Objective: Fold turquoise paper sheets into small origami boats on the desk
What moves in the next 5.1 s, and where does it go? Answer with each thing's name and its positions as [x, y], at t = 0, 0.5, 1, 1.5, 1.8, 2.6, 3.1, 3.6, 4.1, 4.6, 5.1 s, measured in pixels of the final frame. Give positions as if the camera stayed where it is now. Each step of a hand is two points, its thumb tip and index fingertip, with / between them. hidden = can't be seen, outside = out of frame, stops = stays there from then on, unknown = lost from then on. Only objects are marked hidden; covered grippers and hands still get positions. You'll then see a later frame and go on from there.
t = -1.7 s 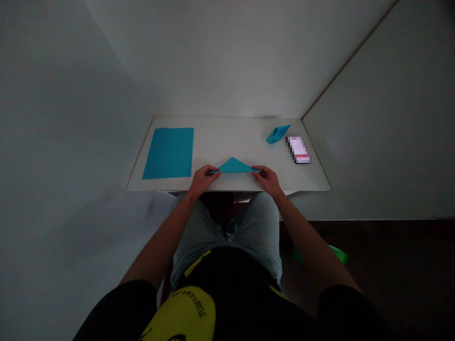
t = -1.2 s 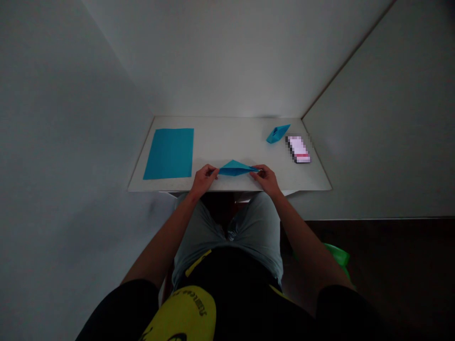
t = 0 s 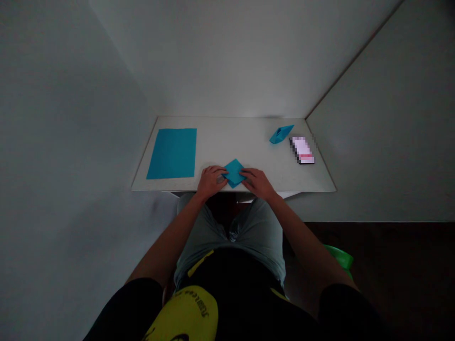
folded turquoise paper boat: [235, 172] [237, 178] [237, 179] [236, 182] [239, 173] [240, 169] [234, 166] [235, 169] [236, 172] [235, 168] [232, 171]
left hand: [226, 179]/[228, 174] [226, 176]/[228, 167] [234, 194]/[238, 175] [228, 187]/[233, 185] [230, 169]/[229, 168] [233, 173]/[231, 171] [236, 179]/[232, 176] [238, 181]/[231, 169] [230, 174]/[233, 163] [234, 176]/[231, 160] [226, 168]/[231, 161]
right hand: [242, 182]/[237, 175] [247, 175]/[244, 168] [244, 187]/[238, 175] [246, 188]/[241, 185] [250, 171]/[249, 170] [248, 172]/[249, 169] [232, 173]/[235, 171] [235, 175]/[237, 167] [240, 172]/[240, 163] [235, 170]/[233, 162] [234, 168]/[230, 162]

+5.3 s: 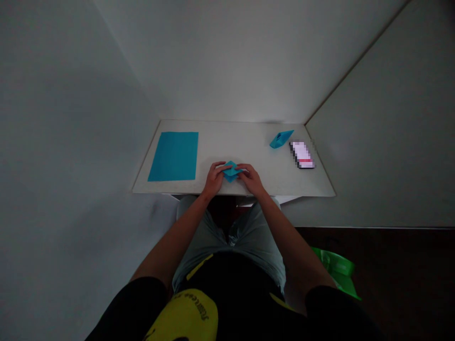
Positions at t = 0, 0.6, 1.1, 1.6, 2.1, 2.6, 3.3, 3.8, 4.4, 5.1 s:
folded turquoise paper boat: [231, 171] [231, 177] [233, 173] [235, 168] [233, 172] [232, 171] [251, 168] [289, 146] stops
turquoise paper sheet: [175, 155] [175, 155] [175, 155] [175, 155] [175, 155] [175, 155] [175, 155] [175, 155] [175, 156] [232, 173]
left hand: [222, 171]/[230, 166] [230, 173]/[228, 167] [224, 166]/[220, 167] [224, 167]/[218, 165] [228, 171]/[225, 171] [214, 161]/[217, 168] [214, 162]/[219, 164] [217, 163]/[222, 168] [196, 179]/[187, 167] [232, 178]/[240, 176]
right hand: [237, 173]/[235, 168] [235, 173]/[236, 170] [243, 167]/[245, 169] [252, 167]/[255, 166] [241, 175]/[246, 174] [252, 167]/[249, 176] [266, 183]/[260, 182] [293, 164]/[294, 156] [270, 175]/[269, 170] [251, 193]/[251, 174]

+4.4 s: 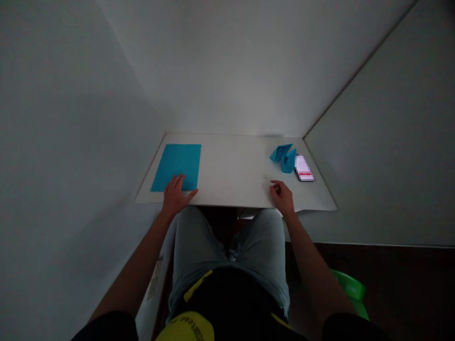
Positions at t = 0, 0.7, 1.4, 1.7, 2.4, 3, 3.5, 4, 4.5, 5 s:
turquoise paper sheet: [178, 168] [233, 185] [238, 173] [238, 178] [237, 175] [236, 174] [237, 174] [237, 177] [236, 188] [230, 185]
left hand: [198, 190]/[189, 178] [233, 190]/[241, 188] [218, 171]/[215, 168] [218, 178]/[218, 171] [217, 174]/[216, 176] [216, 173]/[215, 175] [216, 173]/[216, 174] [215, 174]/[214, 174] [215, 175]/[217, 173] [215, 174]/[211, 167]
right hand: [270, 187]/[270, 182] [252, 206]/[252, 186] [253, 173]/[251, 171] [253, 176]/[253, 176] [253, 175]/[256, 177] [254, 175]/[258, 178] [254, 174]/[258, 176] [257, 176]/[258, 177] [258, 175]/[253, 175] [248, 179]/[250, 173]

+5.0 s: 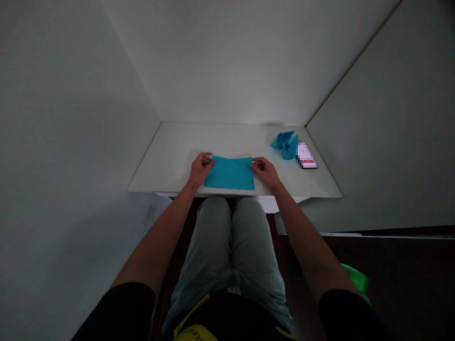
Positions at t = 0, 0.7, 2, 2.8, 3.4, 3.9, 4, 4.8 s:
turquoise paper sheet: [230, 173] [236, 175] [235, 177] [236, 176] [235, 179] [238, 181] [239, 177] [239, 192]
left hand: [214, 162]/[210, 155] [227, 176]/[229, 172] [226, 184]/[228, 179] [237, 188]/[242, 178] [227, 194]/[227, 177] [219, 180]/[217, 182] [220, 173]/[218, 174] [217, 196]/[222, 189]
right hand: [249, 167]/[251, 161] [246, 169]/[243, 172] [246, 187]/[245, 177] [250, 179]/[245, 173] [244, 195]/[245, 177] [257, 182]/[255, 182] [258, 175]/[258, 176] [258, 199]/[251, 189]

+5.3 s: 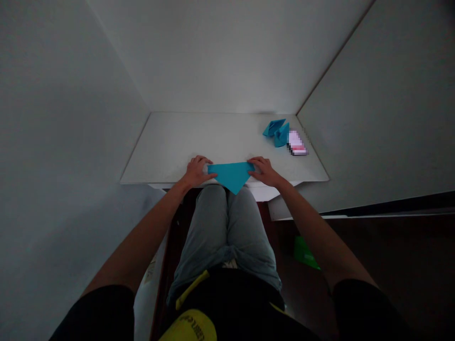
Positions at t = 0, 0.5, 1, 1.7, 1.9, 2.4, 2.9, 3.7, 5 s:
turquoise paper sheet: [232, 175] [232, 177] [232, 177] [233, 179] [233, 177] [226, 156] [227, 156] [227, 157] [230, 160]
left hand: [215, 175]/[212, 164] [215, 173]/[215, 163] [215, 182]/[222, 172] [219, 182]/[222, 176] [218, 178]/[219, 177] [213, 157]/[207, 157] [212, 160]/[209, 159] [213, 162]/[212, 156] [216, 163]/[218, 160]
right hand: [248, 172]/[245, 162] [248, 171]/[247, 160] [251, 176]/[243, 170] [240, 192]/[242, 171] [242, 185]/[244, 174] [244, 159]/[248, 159] [244, 162]/[246, 161] [243, 163]/[243, 160] [243, 161]/[244, 156]

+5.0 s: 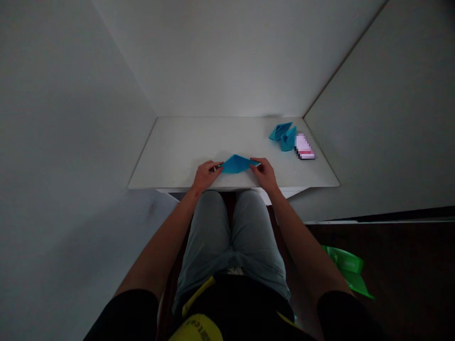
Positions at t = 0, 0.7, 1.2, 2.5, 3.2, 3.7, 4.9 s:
left hand: [223, 167]/[224, 165] [224, 173]/[225, 164] [225, 172]/[227, 167] [228, 171]/[228, 171] [230, 170]/[226, 163] [231, 168]/[225, 168] [236, 177]/[228, 166]
right hand: [250, 165]/[251, 160] [236, 176]/[230, 168] [245, 172]/[241, 168] [249, 172]/[247, 171] [246, 167]/[246, 165] [233, 167]/[236, 161] [231, 169]/[230, 163]

